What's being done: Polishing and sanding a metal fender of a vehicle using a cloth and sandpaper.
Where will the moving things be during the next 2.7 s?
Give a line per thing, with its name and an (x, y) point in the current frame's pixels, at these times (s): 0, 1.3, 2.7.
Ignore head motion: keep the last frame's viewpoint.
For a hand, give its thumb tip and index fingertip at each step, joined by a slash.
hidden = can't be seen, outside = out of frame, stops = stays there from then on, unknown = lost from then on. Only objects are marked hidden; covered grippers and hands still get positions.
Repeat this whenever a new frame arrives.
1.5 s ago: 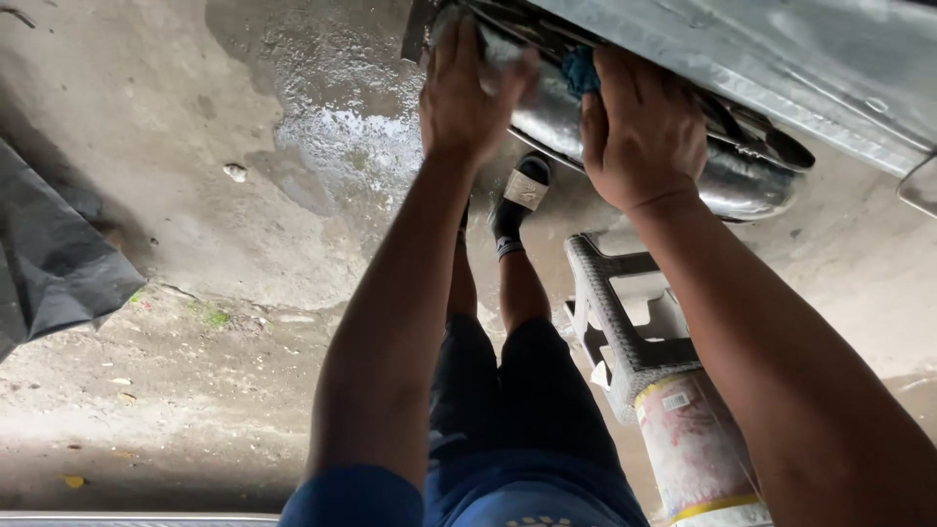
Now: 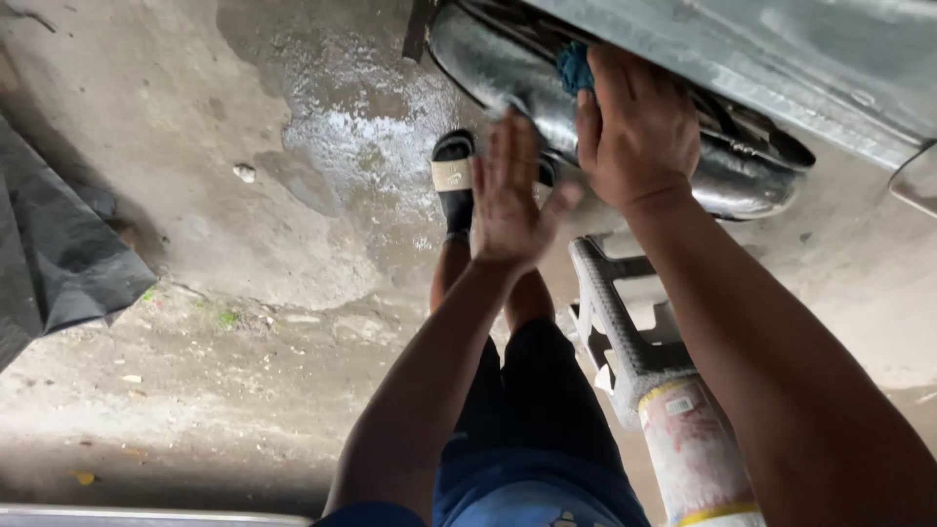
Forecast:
small gray sandpaper piece: (508, 113) (473, 90) (446, 38)
left hand: (562, 175)/(506, 105) (544, 119)/(483, 78) (524, 71)/(453, 46)

